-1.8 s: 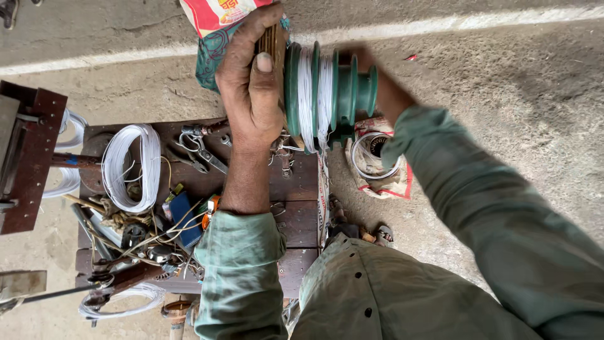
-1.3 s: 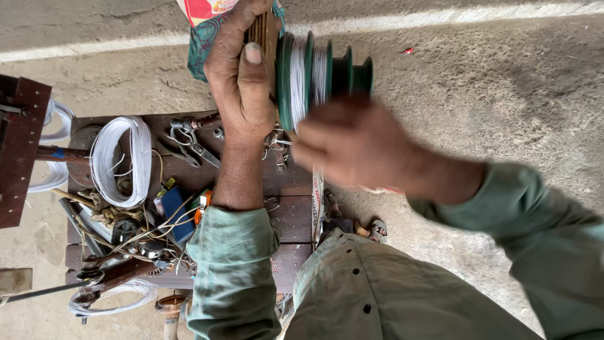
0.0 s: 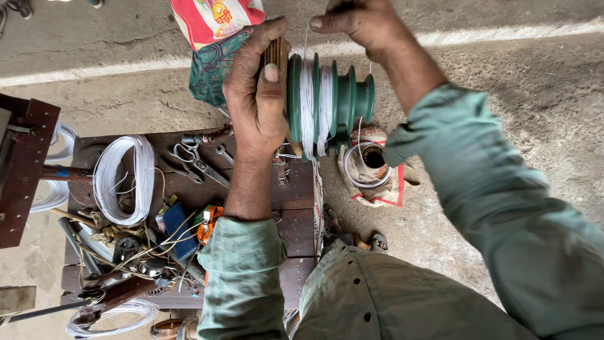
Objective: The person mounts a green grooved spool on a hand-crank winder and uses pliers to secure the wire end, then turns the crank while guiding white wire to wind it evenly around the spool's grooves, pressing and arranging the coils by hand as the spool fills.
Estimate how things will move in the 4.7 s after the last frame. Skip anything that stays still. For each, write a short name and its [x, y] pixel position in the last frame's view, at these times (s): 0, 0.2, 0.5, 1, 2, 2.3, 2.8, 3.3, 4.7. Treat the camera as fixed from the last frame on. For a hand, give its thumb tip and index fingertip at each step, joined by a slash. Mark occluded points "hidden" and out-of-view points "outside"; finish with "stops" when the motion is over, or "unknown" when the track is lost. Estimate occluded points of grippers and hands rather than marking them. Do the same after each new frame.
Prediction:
wooden winder arm: [277, 66] [277, 63] [274, 67] [274, 65] [282, 63] [281, 61] [282, 57] [279, 59] [284, 52]
long white winding wire: [308, 106] [308, 104] [304, 108] [305, 107] [313, 109] [314, 106] [317, 106] [306, 106] [322, 101]
right hand: [315, 28]/[321, 13] [321, 85]/[321, 90] [309, 182]/[316, 184] [320, 33]/[325, 23] [314, 102]/[321, 106] [313, 196]/[318, 193] [314, 68]/[325, 73] [320, 165]/[326, 153] [310, 175]/[323, 183]

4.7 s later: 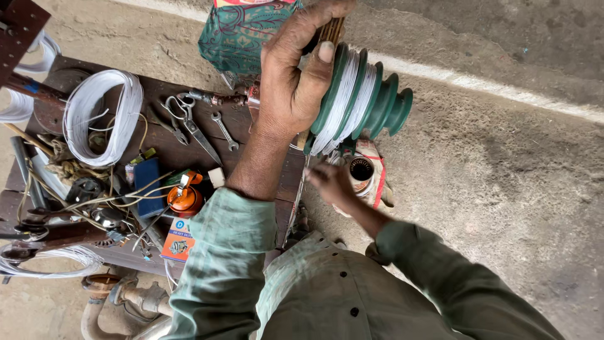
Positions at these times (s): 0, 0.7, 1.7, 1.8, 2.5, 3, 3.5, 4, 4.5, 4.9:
green grooved spool: [362, 99] [362, 99] [362, 99] [362, 99] [368, 76] [316, 154] [307, 161] [336, 159] [337, 153] [345, 163]
wooden winder arm: [330, 38] [332, 34] [287, 59] [289, 54] [315, 74] [296, 80] stops
long white winding wire: [340, 101] [340, 101] [302, 87] [302, 86] [300, 153] [289, 169] [274, 181] [313, 179] [314, 177] [330, 182]
left hand: [327, 46]/[339, 5] [328, 44]/[337, 11] [272, 52]/[277, 46] [269, 49]/[279, 47] [307, 59]/[312, 43] [261, 165]/[234, 167] [334, 119]/[319, 134] [331, 106]/[313, 110] [333, 97]/[342, 105] [314, 108]/[311, 119]
right hand: [305, 171]/[315, 182] [322, 129]/[328, 134] [340, 68]/[334, 74] [341, 67]/[334, 72] [327, 102]/[329, 107] [310, 100]/[306, 108] [320, 121]/[317, 129] [317, 111]/[316, 115] [320, 110]/[321, 114] [318, 96]/[318, 102]

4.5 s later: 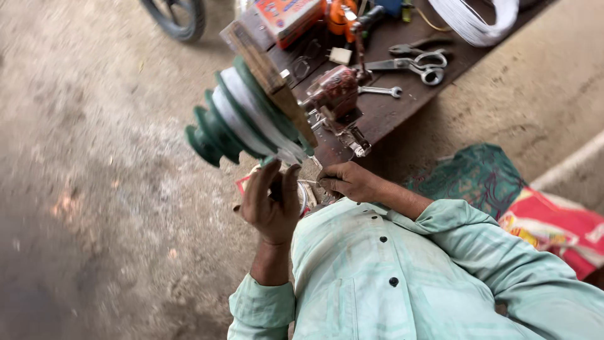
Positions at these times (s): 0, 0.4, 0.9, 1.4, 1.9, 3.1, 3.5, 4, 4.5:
green grooved spool: [231, 118] [220, 117] [212, 125] [216, 124] [227, 110] [236, 105] stops
long white winding wire: [253, 113] [244, 114] [250, 121] [251, 119] [258, 109] [264, 108] [261, 105] stops
short white wire piece: hidden [363, 109] [363, 109] [364, 96] [398, 158] [307, 163] [313, 171] [344, 198] [331, 166]
left hand: [293, 169]/[275, 165] [295, 143]/[288, 134] [290, 144]/[288, 139] [294, 146]/[290, 136] [295, 150]/[291, 132] [277, 152]/[296, 136] [291, 143]/[298, 138] [301, 141]/[295, 135] [295, 145]/[290, 133]
right hand: [322, 183]/[320, 184] [332, 188]/[329, 187] [353, 119]/[353, 107] [346, 112]/[349, 110] [371, 124]/[374, 123] [328, 127]/[320, 120] [325, 126]/[312, 119] [333, 158]/[325, 150] [341, 134]/[325, 129]

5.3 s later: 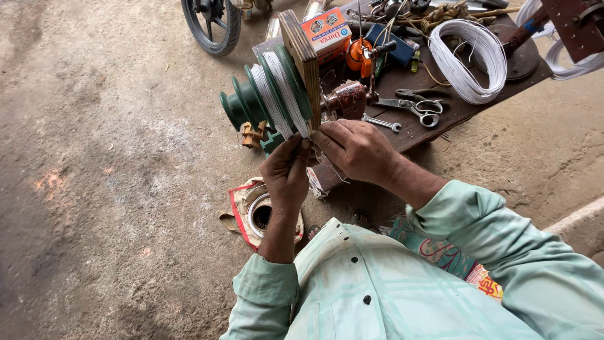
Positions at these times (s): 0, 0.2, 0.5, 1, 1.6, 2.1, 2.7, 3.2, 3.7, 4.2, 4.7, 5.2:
metal scissors: [413, 106] [413, 106] [413, 106] [413, 106] [405, 103] [401, 111] [440, 147] [350, 145] [373, 150] [424, 131] [396, 115] [396, 112]
short white wire piece: [332, 168] [339, 147] [340, 133] [311, 152] [316, 173] [326, 153] [316, 145] [310, 154] [307, 167] [407, 143] [362, 129] [368, 129]
left hand: [304, 145]/[304, 136] [303, 145]/[305, 136] [306, 145]/[307, 136] [302, 146]/[304, 138] [287, 175]/[304, 175] [310, 168]/[313, 160] [316, 159]/[308, 161] [315, 168]/[307, 165] [293, 179]/[288, 175] [396, 167]/[391, 167] [368, 131]/[359, 134] [357, 191]/[355, 191]
right hand: [323, 151]/[312, 133] [319, 143]/[316, 135] [322, 155]/[320, 150] [317, 142]/[316, 134] [422, 112]/[417, 104] [422, 126]/[424, 118] [462, 169]/[445, 157] [397, 156]/[381, 148] [394, 165]/[393, 148] [427, 152]/[440, 153] [409, 136]/[411, 126] [410, 117]/[413, 113]

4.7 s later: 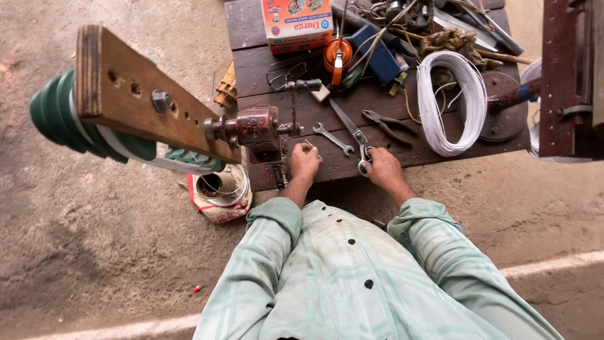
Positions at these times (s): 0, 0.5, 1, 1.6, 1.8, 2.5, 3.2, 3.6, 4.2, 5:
green grooved spool: [71, 115] [71, 115] [125, 108] [45, 116] [78, 108] [136, 132] [208, 128] [170, 110] [150, 104] [174, 105]
wooden winder arm: [156, 102] [156, 102] [169, 77] [47, 100] [84, 84] [168, 124] [167, 97] [158, 109] stops
long white winding wire: [118, 144] [118, 144] [138, 115] [45, 89] [59, 79] [136, 95] [171, 122] [198, 111] [178, 99] [200, 98]
small steel wrench: [333, 139] [333, 139] [333, 139] [333, 139] [333, 139] [333, 139] [333, 141] [332, 142] [344, 139] [143, 68]
left hand: [319, 144]/[312, 143] [278, 207]/[281, 203] [179, 128]/[180, 114] [171, 114]/[165, 103] [165, 110]/[158, 96] [167, 145]/[160, 123] [168, 165]/[167, 159] [161, 184]/[153, 171] [173, 152]/[166, 116] [193, 147]/[181, 119]
right hand: [361, 162]/[368, 152] [364, 145]/[370, 142] [222, 135]/[242, 82] [147, 123]/[138, 48] [160, 125]/[183, 55] [188, 154]/[232, 105] [183, 135]/[224, 75] [342, 136]/[346, 128] [341, 139]/[352, 135] [163, 54]/[179, 49]

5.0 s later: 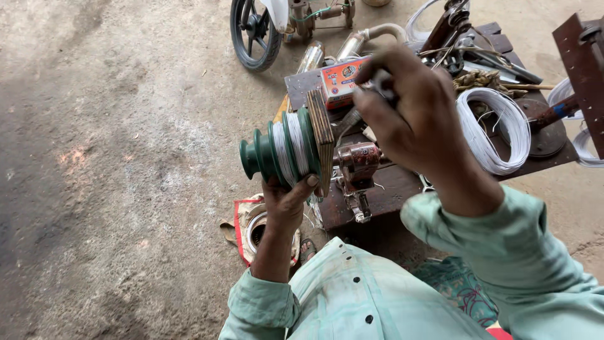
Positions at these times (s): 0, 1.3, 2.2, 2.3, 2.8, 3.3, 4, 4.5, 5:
green grooved spool: [278, 151] [276, 144] [265, 151] [263, 150] [267, 150] [266, 152] [268, 154] [247, 154] [255, 154]
long white winding wire: [298, 144] [293, 137] [284, 144] [281, 145] [287, 147] [286, 149] [285, 151] [252, 152] [255, 154]
small steel wrench: [363, 99] [349, 77] [426, 183] [400, 181] [403, 178] [410, 171] stops
small metal nut: [336, 132] [333, 130] [325, 136] [325, 136] [325, 136] [329, 138] [327, 138] [326, 142] hidden
left hand: [313, 177]/[301, 156] [309, 168]/[299, 151] [306, 178]/[295, 158] [307, 178]/[295, 157] [289, 170]/[287, 149] [290, 171]/[285, 148] [288, 175]/[283, 153] [252, 172]/[265, 149] [250, 169]/[271, 153]
right hand: [363, 92]/[370, 89] [352, 63]/[351, 48] [420, 185]/[426, 178] [405, 187]/[410, 180] [359, 134]/[353, 140] [336, 144]/[330, 119] [339, 137]/[325, 135] [330, 146]/[321, 131] [335, 159]/[326, 137]

